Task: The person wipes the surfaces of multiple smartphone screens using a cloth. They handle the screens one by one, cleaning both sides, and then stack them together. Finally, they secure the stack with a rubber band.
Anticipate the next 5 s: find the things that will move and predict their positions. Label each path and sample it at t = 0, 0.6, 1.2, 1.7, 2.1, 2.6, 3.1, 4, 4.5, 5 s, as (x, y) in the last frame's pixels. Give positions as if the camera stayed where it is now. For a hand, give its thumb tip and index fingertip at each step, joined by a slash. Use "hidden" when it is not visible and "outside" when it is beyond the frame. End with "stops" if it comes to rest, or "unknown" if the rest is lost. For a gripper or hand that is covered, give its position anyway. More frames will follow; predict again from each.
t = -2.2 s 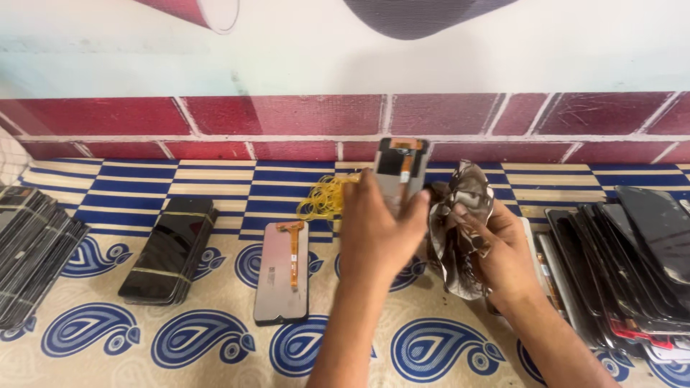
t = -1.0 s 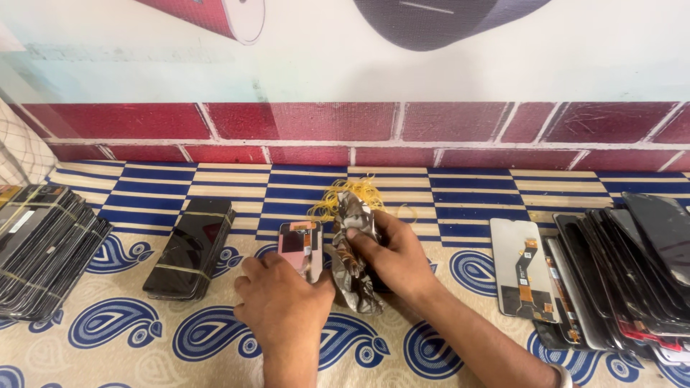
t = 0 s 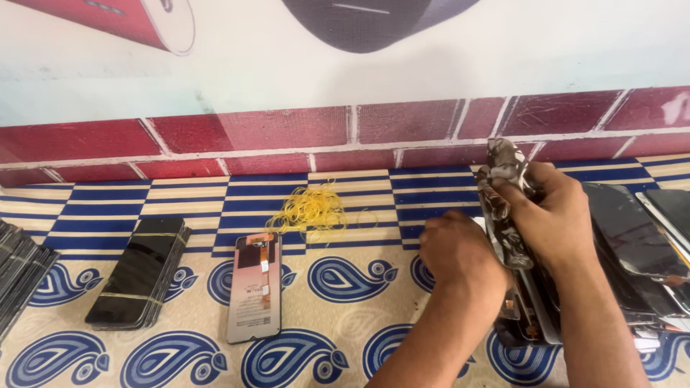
brown patterned cloth: (503, 199) (523, 180) (409, 219) (410, 211) (399, 240) (400, 241) (476, 221) (442, 217) (423, 231) (417, 216)
phone screen with white back and bent black cable: (491, 264) (433, 237) (400, 209) (400, 224) (397, 203) (399, 204) (427, 218) (387, 199) (393, 204) (408, 201)
left hand: (506, 280)/(442, 226) (445, 227)/(425, 214) (398, 183)/(413, 191) (398, 177)/(419, 184) (375, 188)/(418, 187) (369, 179)/(424, 185) (423, 207)/(409, 170) (358, 168)/(405, 155) (378, 176)/(419, 176) (390, 171)/(428, 170)
right hand: (502, 186)/(510, 175) (520, 178)/(518, 172) (419, 217)/(415, 181) (421, 211)/(416, 178) (408, 242)/(396, 210) (410, 240)/(396, 212) (463, 209)/(453, 202) (452, 225)/(448, 187) (428, 238)/(417, 208) (440, 232)/(416, 200)

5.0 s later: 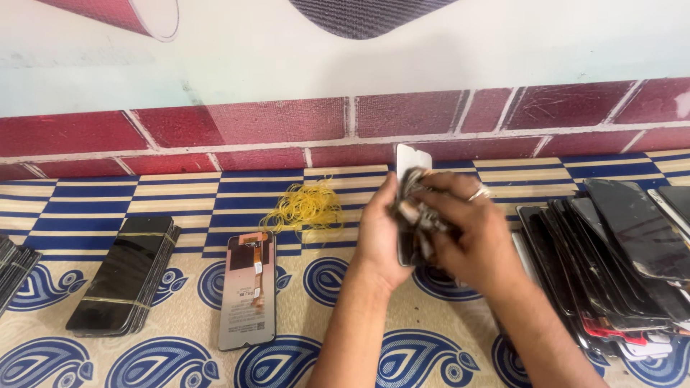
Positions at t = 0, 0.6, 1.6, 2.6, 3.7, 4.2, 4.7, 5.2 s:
brown patterned cloth: (418, 213) (457, 210) (486, 205) (452, 225) (324, 276) (325, 282) (355, 247) (517, 224)
phone screen with white back and bent black cable: (412, 199) (418, 204) (426, 223) (399, 213) (245, 271) (247, 270) (247, 288) (247, 288)
left hand: (389, 166)/(430, 165) (391, 168)/(436, 159) (403, 183)/(423, 179) (427, 217)/(373, 183) (269, 285)/(219, 269) (277, 282)/(231, 275) (304, 249)/(261, 215) (482, 194)/(483, 189)
right hand: (442, 230)/(417, 196) (458, 197)/(453, 173) (486, 180)/(486, 168) (455, 194)/(448, 185) (313, 251)/(314, 245) (313, 252)/(315, 247) (349, 222)/(345, 214) (511, 196)/(506, 187)

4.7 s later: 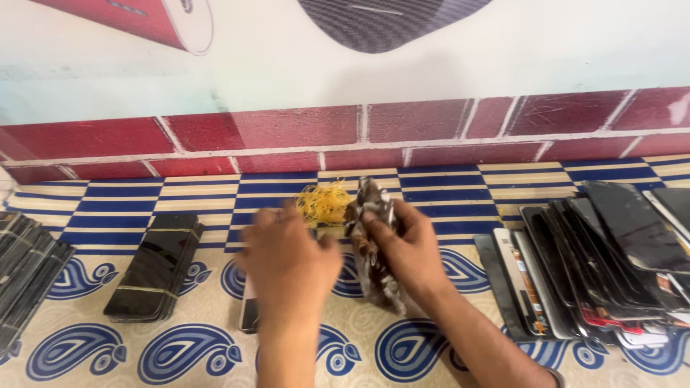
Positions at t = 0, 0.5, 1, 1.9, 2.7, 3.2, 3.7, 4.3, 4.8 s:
brown patterned cloth: (373, 242) (527, 224) (560, 209) (560, 208) (507, 215) (528, 210) (535, 210) (459, 230) (425, 224)
phone screen with black front and orange cable: (523, 282) (523, 282) (523, 282) (486, 252) (466, 243) (489, 247) (457, 226) (404, 210) (415, 226)
left hand: (326, 243)/(286, 211) (494, 194)/(494, 191) (497, 239)/(489, 239) (472, 237)/(457, 212) (452, 226)/(452, 212) (478, 227)/(468, 223) (441, 220)/(432, 208) (390, 183)/(424, 190) (408, 192)/(440, 196)
right hand: (368, 218)/(364, 211) (521, 197)/(516, 190) (562, 184)/(558, 169) (559, 177)/(559, 169) (509, 192)/(508, 177) (533, 185)/(533, 175) (543, 185)/(540, 179) (459, 213)/(458, 201) (431, 204)/(430, 181)

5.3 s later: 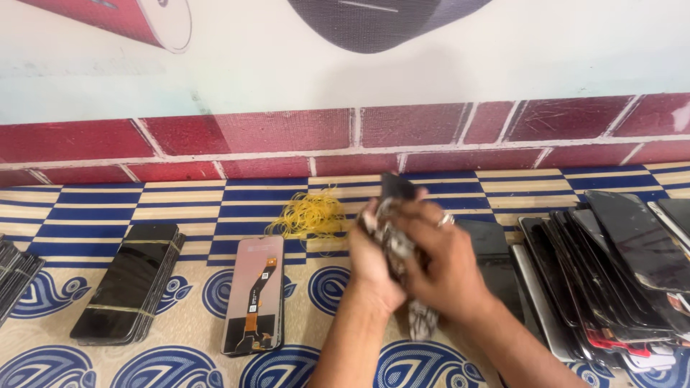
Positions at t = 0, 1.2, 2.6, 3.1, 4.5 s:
brown patterned cloth: (401, 248) (396, 279) (417, 236) (401, 289) (445, 238)
phone screen with black front and orange cable: (397, 210) (388, 209) (406, 231) (381, 211) (403, 219)
left hand: (371, 199)/(415, 194) (360, 197)/(400, 187) (387, 195)/(421, 190) (358, 194)/(385, 178) (386, 193)/(389, 162)
right hand: (405, 243)/(390, 216) (404, 264)/(384, 235) (423, 224)/(417, 197) (402, 276)/(392, 255) (449, 203)/(446, 203)

